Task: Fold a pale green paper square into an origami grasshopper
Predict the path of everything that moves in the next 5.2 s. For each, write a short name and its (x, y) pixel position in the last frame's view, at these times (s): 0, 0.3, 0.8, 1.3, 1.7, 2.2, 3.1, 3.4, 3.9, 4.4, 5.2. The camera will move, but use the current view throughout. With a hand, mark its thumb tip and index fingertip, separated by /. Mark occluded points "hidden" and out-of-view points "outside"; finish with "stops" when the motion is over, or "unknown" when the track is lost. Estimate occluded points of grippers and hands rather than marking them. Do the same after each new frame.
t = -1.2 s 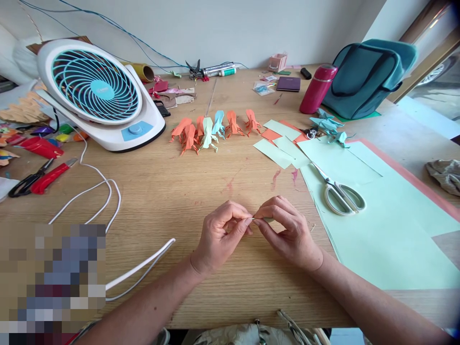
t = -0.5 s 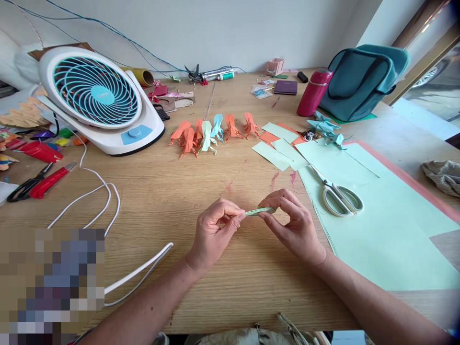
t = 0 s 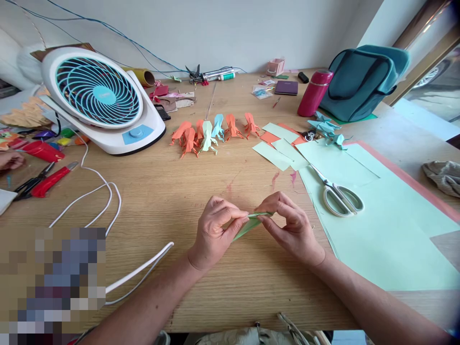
pale green folded origami paper: (253, 220) (252, 217) (251, 216) (256, 213) (263, 205) (267, 198) (253, 201) (246, 209) (243, 205) (242, 210) (242, 209)
left hand: (246, 216)/(249, 219) (245, 216)/(249, 217) (248, 220)/(249, 225) (237, 209)/(238, 215) (240, 208)/(238, 214) (249, 214)/(248, 219) (251, 212)/(246, 221) (251, 217)/(243, 224) (249, 214)/(241, 222) (241, 207)/(228, 217) (236, 202)/(229, 216)
right hand: (261, 217)/(258, 216) (262, 213)/(262, 216) (260, 221)/(255, 225) (270, 207)/(269, 213) (274, 203)/(276, 191) (258, 212)/(259, 220) (250, 222)/(264, 232) (244, 233)/(263, 240) (246, 233)/(260, 241) (249, 234)/(265, 241) (250, 233)/(264, 240)

